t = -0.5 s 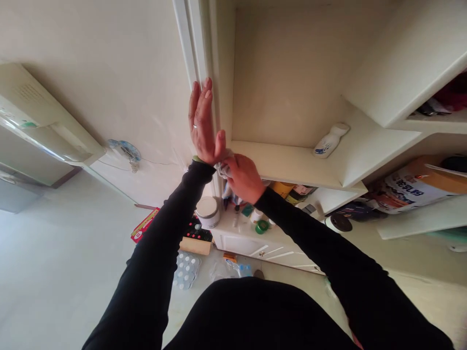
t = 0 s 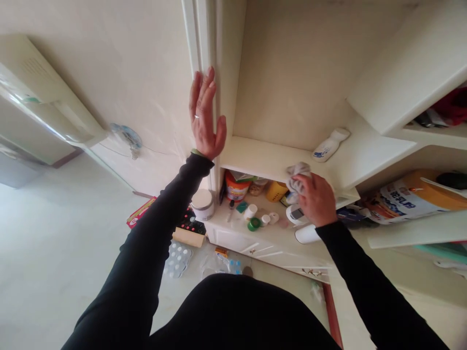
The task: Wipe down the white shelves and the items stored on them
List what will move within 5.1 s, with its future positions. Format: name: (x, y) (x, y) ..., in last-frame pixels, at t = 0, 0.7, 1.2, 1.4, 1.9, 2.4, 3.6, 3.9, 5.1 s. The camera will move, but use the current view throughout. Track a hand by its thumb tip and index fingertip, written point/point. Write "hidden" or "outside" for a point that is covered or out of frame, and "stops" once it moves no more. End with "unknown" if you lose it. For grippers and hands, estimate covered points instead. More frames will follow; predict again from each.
gray cleaning cloth with blue trim: (296, 181) (251, 170) (292, 176) (257, 167) (288, 174) (287, 178) (307, 158) (298, 163) (289, 175)
left hand: (227, 128)/(218, 86) (252, 179)/(242, 153) (255, 182)/(243, 153) (255, 181)/(244, 153) (255, 179)/(246, 153) (257, 168)/(254, 158) (295, 159)/(297, 147) (290, 167)/(294, 157) (258, 169)/(258, 152)
right hand: (300, 189)/(291, 178) (243, 154)/(240, 142) (288, 167)/(278, 156) (254, 156)/(246, 146) (287, 165)/(280, 152) (280, 157)/(278, 159) (320, 136)/(310, 139) (287, 142)/(285, 136) (276, 160)/(266, 158)

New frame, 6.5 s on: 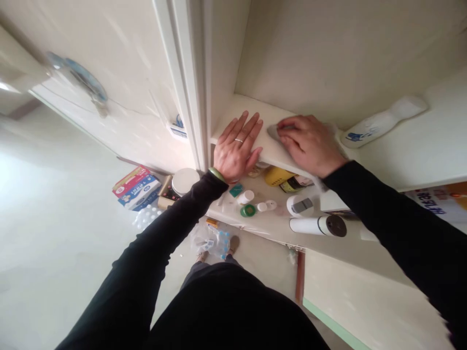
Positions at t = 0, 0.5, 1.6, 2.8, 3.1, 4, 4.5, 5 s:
gray cleaning cloth with blue trim: (285, 132) (297, 134) (281, 140) (321, 143) (316, 146) (319, 146) (313, 150) (309, 148)
left hand: (259, 148)/(261, 119) (252, 150)/(251, 117) (250, 146)/(253, 120) (250, 146)/(249, 121) (245, 147)/(249, 121) (248, 149)/(252, 123) stops
right hand: (282, 131)/(274, 134) (283, 139)/(275, 142) (271, 151)/(265, 152) (279, 156)/(281, 162) (257, 151)/(260, 158) (269, 154)/(271, 154) (269, 154)/(270, 156) (268, 153)/(267, 154)

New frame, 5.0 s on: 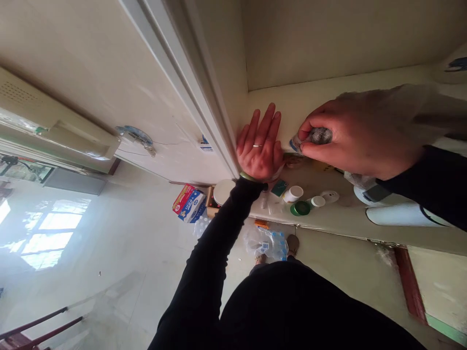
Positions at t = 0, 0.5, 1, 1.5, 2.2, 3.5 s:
gray cleaning cloth with blue trim: (372, 115) (386, 114) (385, 139) (352, 107) (329, 100) (296, 108)
left hand: (279, 141)/(279, 113) (279, 142)/(281, 113) (280, 144)/(279, 113) (278, 149)/(271, 109) (292, 164)/(259, 111) (250, 191)/(226, 142)
right hand: (309, 140)/(308, 142) (312, 141)/(311, 143) (349, 127)/(346, 128) (273, 129)/(266, 122) (258, 127)/(250, 125) (242, 133)/(237, 131)

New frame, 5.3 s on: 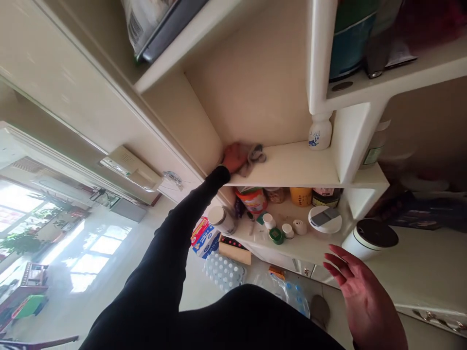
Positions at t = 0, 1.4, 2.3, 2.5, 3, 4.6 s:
gray cleaning cloth with blue trim: (250, 157) (239, 175) (317, 196) (281, 201) (256, 178) (278, 172)
left hand: (245, 155)/(241, 147) (235, 185)/(239, 170) (309, 196)/(336, 197) (279, 193)/(294, 190) (265, 187)/(266, 169) (283, 184)/(291, 170)
right hand: (357, 262)/(336, 254) (366, 197)/(393, 169) (368, 197)/(388, 167) (373, 197)/(387, 169) (360, 201)/(387, 172) (357, 202)/(384, 172)

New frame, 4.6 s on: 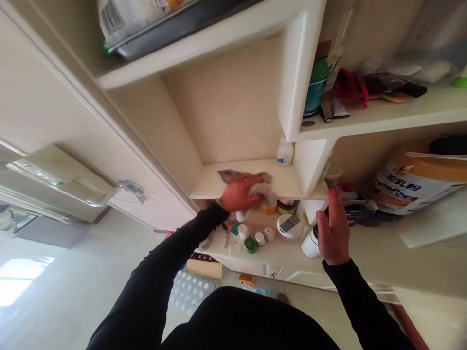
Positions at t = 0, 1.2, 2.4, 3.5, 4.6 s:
gray cleaning cloth with blue trim: (254, 185) (220, 174) (209, 193) (276, 225) (268, 178)
left hand: (259, 196)/(265, 183) (224, 176)/(224, 168) (213, 203)/(213, 189) (286, 230)/(281, 210) (225, 180)/(218, 166)

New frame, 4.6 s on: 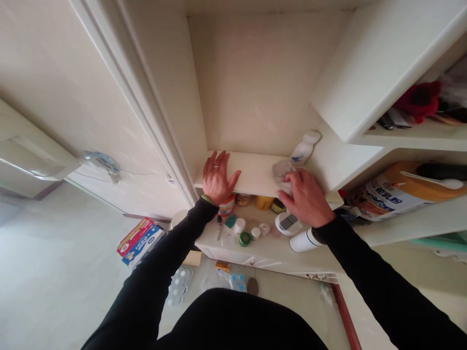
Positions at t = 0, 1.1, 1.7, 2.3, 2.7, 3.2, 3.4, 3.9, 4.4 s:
gray cleaning cloth with blue trim: (284, 175) hidden (273, 169) (274, 185) (250, 161) (215, 172) (223, 184) (260, 173) hidden
left hand: (238, 171)/(229, 154) (234, 170)/(221, 148) (232, 173)/(220, 148) (221, 173)/(212, 150) (224, 192)/(214, 165) (213, 211)/(198, 184) (211, 209)/(200, 181) (185, 174)/(190, 153) (177, 157)/(191, 139)

